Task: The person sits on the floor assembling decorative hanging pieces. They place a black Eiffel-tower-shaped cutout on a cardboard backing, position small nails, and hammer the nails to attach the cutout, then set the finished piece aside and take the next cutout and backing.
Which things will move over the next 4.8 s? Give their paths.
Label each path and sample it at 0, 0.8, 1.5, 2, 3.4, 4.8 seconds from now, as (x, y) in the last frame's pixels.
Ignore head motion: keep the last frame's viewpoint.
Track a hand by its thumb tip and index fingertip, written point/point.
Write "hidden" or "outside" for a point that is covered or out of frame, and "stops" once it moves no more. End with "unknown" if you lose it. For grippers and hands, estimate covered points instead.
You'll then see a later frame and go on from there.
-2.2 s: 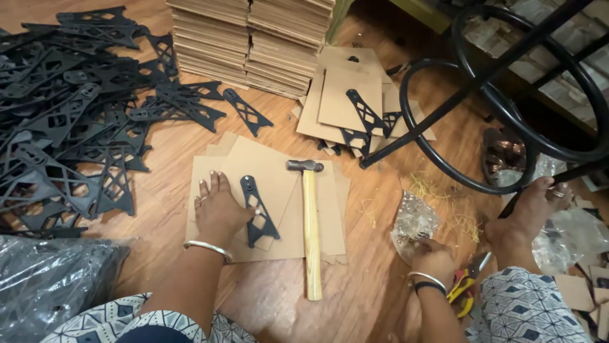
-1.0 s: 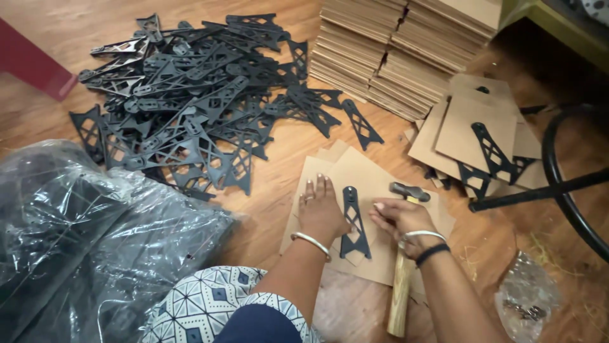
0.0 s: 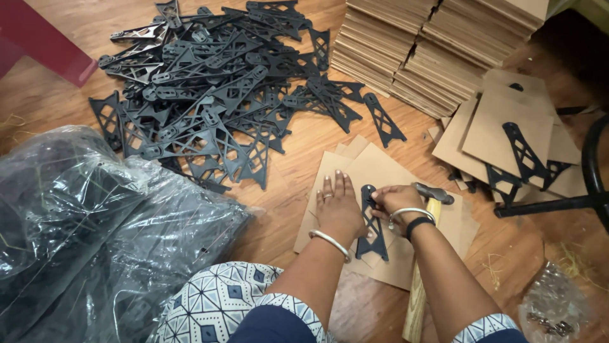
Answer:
wooden-handled hammer: (422, 262) (422, 262) (422, 262) (422, 262) (422, 262) (423, 233)
left hand: (368, 236)/(343, 172) (368, 235)/(342, 172) (363, 235)/(341, 178) (362, 229)/(338, 171) (363, 230)/(341, 174) (357, 230)/(338, 174)
right hand: (373, 195)/(373, 195) (376, 193)/(380, 197) (375, 217)/(377, 209) (378, 196)/(381, 197) (396, 199)/(404, 207) (422, 269)/(440, 255)

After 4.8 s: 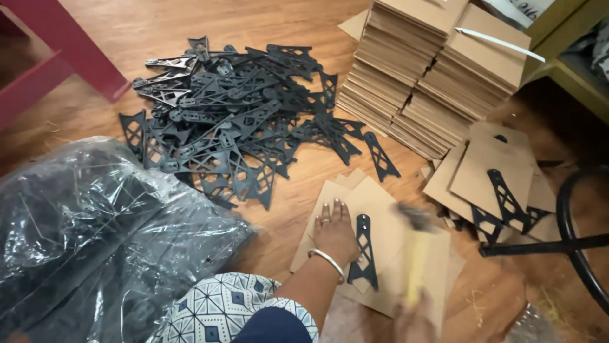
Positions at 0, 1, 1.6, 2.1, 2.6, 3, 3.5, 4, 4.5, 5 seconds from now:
wooden-handled hammer: (416, 262) (436, 255) (458, 275) (453, 274) (404, 291) (449, 293) (397, 283) (425, 275) (438, 278) (407, 270)
brown cardboard backing sheet: (371, 229) (371, 229) (370, 233) (400, 237) (373, 250) stops
left hand: (356, 256)/(341, 202) (359, 262)/(344, 207) (395, 273)/(391, 244) (373, 214)/(382, 202) (365, 293)/(352, 222) (371, 292)/(354, 221) (370, 289)/(352, 219) (367, 286)/(350, 217) stops
right hand: (414, 296)/(431, 284) (433, 269)/(414, 268) (445, 273)/(434, 285) (440, 272)/(431, 282) (411, 340)/(421, 327) (421, 329)/(441, 319) (410, 327)/(423, 314) (415, 316)/(428, 312) (423, 311)/(437, 309) (406, 310)/(420, 311)

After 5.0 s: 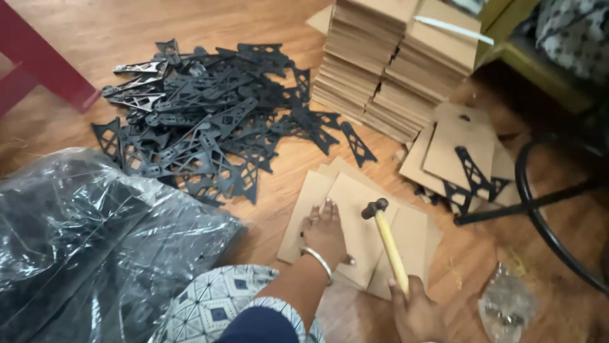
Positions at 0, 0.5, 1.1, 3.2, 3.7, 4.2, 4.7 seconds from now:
wooden-handled hammer: (390, 246) (415, 248) (406, 245) (411, 245) stops
black Eiffel tower cutout: hidden hidden hidden (484, 171) (484, 150) (483, 128) (483, 128)
brown cardboard backing sheet: (354, 229) (348, 211) (338, 218) (471, 164) (473, 143) (476, 122) (476, 122)
brown cardboard backing sheet: (443, 33) (443, 33) (443, 33) (443, 33) (456, 21) (399, 134) (352, 226)
left hand: (353, 264)/(332, 201) (336, 235)/(328, 196) (343, 253)/(328, 191) (301, 137)/(296, 137) (311, 149)/(305, 148) (279, 149)/(268, 145) (271, 181)/(236, 176)
right hand: (392, 283)/(405, 283) (406, 275)/(415, 276) (386, 277)/(408, 263) (457, 183)/(474, 187) (442, 59)/(459, 48) unknown

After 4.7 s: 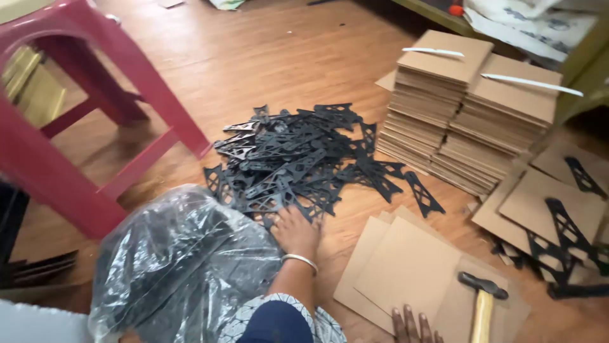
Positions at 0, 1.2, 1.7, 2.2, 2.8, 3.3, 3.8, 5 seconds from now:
brown cardboard backing sheet: (407, 272) (420, 261) stops
black Eiffel tower cutout: (288, 202) (422, 293) (410, 287) stops
left hand: (321, 220)/(292, 215) (403, 295)/(389, 258) (390, 283)/(388, 254) (403, 292)/(388, 253) (401, 296)/(388, 253) (399, 297)/(388, 252) (403, 288)/(388, 253) (403, 286)/(388, 252)
right hand: (391, 329)/(396, 311) (438, 308)/(442, 306) (422, 306)/(426, 307) stops

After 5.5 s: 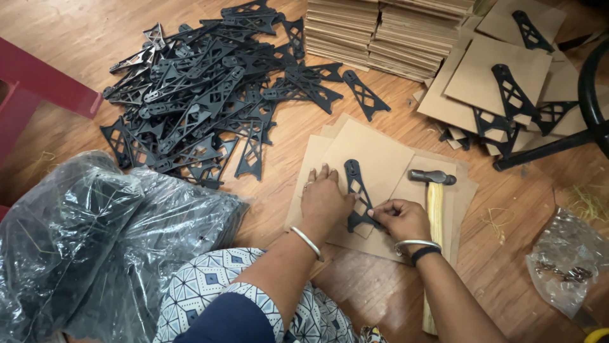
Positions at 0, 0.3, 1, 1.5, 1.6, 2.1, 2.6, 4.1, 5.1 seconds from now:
left hand: (353, 199)/(333, 170) (351, 194)/(335, 174) (359, 193)/(320, 156) (362, 195)/(323, 158) (362, 195)/(323, 157) (352, 192)/(319, 154) (349, 186)/(317, 152) (345, 181)/(319, 152) (349, 188)/(317, 153)
right hand: (371, 213)/(375, 215) (370, 213)/(374, 216) (419, 225)/(421, 220) (548, 269)/(562, 273) (554, 267)/(568, 277) (565, 267)/(583, 266) (379, 168)/(381, 166) (358, 158)/(357, 157) (420, 224)/(447, 224)

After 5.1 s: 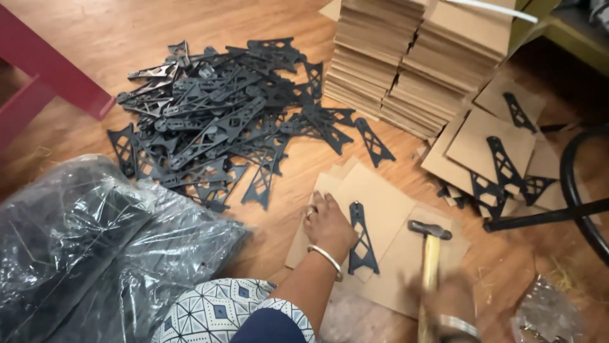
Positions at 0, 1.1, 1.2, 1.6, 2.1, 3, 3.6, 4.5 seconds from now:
wooden-handled hammer: (429, 281) (421, 224) (384, 238) (382, 234) (421, 290) stops
left hand: (351, 230)/(323, 191) (349, 228)/(321, 191) (347, 229)/(321, 191) (351, 228)/(320, 190) (365, 238)/(331, 195) (354, 227)/(328, 191) (355, 210)/(323, 188) (353, 220)/(324, 188)
right hand: (413, 274)/(437, 276) (396, 262)/(412, 240) (388, 266)/(400, 245) (389, 268)/(398, 248) (519, 340)/(519, 335) (479, 294)/(477, 295) (366, 207)/(364, 207) (371, 207)/(388, 197)

